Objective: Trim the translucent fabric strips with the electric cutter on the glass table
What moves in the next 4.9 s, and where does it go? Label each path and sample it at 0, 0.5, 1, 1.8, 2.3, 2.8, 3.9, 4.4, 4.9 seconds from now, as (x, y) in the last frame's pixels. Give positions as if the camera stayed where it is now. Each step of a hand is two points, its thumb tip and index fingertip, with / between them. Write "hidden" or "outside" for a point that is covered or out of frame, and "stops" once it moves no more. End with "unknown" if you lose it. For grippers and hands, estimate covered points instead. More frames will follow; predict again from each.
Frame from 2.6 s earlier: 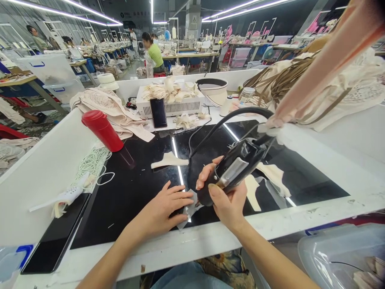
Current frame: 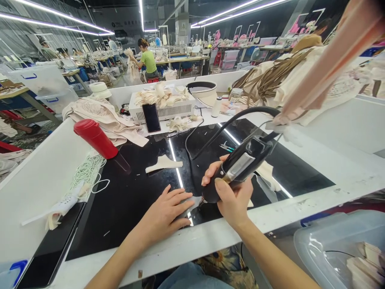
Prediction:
black electric cutter: (239, 167) (247, 164) (248, 165) (242, 157) (228, 149) stops
translucent fabric piece: (193, 205) (193, 205) (193, 205) (193, 205) (177, 214) (164, 208) (161, 166) (158, 166) hidden
left hand: (188, 222)/(197, 204) (189, 222)/(196, 205) (188, 222)/(197, 205) (180, 202)/(182, 193) (181, 201)/(183, 200) (172, 197)/(169, 191) (161, 165)/(163, 158) (162, 164)/(161, 158) (194, 195)/(198, 194)
right hand: (213, 178)/(222, 162) (220, 176)/(230, 161) (222, 175)/(232, 160) (224, 174)/(228, 161) unknown

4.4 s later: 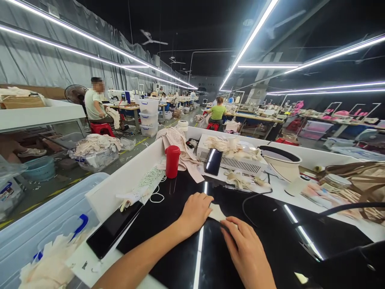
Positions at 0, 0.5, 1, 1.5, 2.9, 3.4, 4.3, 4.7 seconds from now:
left hand: (212, 210)/(213, 202) (248, 284)/(253, 287) outside outside outside outside outside outside
right hand: (225, 231)/(222, 222) outside outside outside outside outside outside outside

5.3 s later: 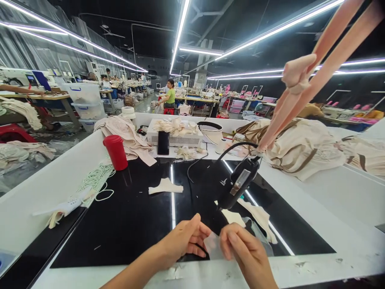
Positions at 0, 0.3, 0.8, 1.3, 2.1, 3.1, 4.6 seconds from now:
translucent fabric piece: (212, 247) (188, 247) (170, 237) (171, 228) (176, 222) stops
translucent fabric piece: (257, 232) (257, 232) (257, 232) (257, 232) (257, 227) (219, 241) (185, 237)
left hand: (202, 212)/(214, 239) (191, 233)/(189, 237) (168, 223)/(167, 228) (169, 214)/(169, 218) (169, 203)/(167, 200) (186, 225)/(189, 224) (190, 241)/(188, 244)
right hand: (227, 230)/(222, 246) (199, 226)/(195, 235) (188, 231)/(186, 236) (192, 232)/(189, 239) (252, 222)/(251, 216) (222, 236)/(216, 243) (188, 220)/(185, 231)

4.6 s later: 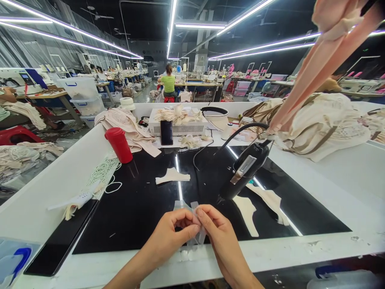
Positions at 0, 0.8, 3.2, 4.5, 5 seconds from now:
translucent fabric piece: (196, 225) (190, 226) (187, 215) (195, 236) (190, 231)
left hand: (201, 228)/(199, 230) (185, 209)/(180, 217) (171, 210)/(168, 214) (199, 247)/(193, 239) (190, 223)/(187, 230)
right hand: (198, 208)/(195, 218) (198, 226)/(199, 237) (211, 218)/(213, 222) unknown

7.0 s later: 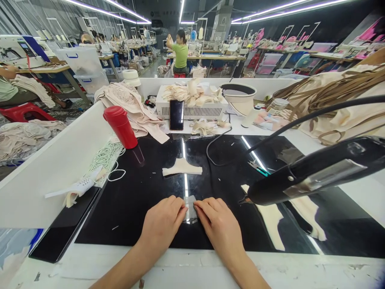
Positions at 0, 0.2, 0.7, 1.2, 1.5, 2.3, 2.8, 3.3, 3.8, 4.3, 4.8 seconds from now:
black electric cutter: (316, 172) (316, 172) (316, 172) (316, 172) (316, 172) (316, 172) (295, 176) (256, 176) (255, 175) (246, 176) (237, 174)
translucent fabric piece: (190, 210) (190, 209) (192, 204) (192, 203) (192, 202) (206, 219) stops
left hand: (182, 207)/(181, 214) (183, 205)/(183, 209) (191, 214)/(196, 209) (191, 215)/(196, 207) (191, 215)/(196, 206) (201, 224)/(203, 218) (199, 222)/(202, 220) stops

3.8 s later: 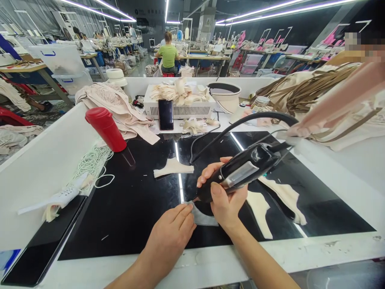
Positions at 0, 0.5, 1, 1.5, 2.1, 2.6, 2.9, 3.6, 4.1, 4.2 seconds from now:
black electric cutter: (241, 171) (233, 173) (225, 171) (270, 184) (285, 196) (301, 207) (310, 209) (300, 210) (306, 211) (317, 209)
left hand: (193, 223)/(195, 215) (193, 222)/(194, 216) (194, 223)/(193, 217) (200, 232)/(198, 214) (197, 230)/(198, 216) (197, 232)/(199, 218) (205, 235)/(206, 220) (212, 239)/(212, 224) (216, 241)/(216, 226) (215, 240)/(216, 227)
right hand: (212, 181)/(222, 162) (207, 183)/(217, 163) (201, 181)/(211, 163) (238, 189)/(248, 170) (242, 197)/(255, 178) (252, 209)/(263, 185) (256, 211)/(268, 186) (243, 209)/(259, 192) (250, 210)/(265, 194) (254, 209)/(268, 193)

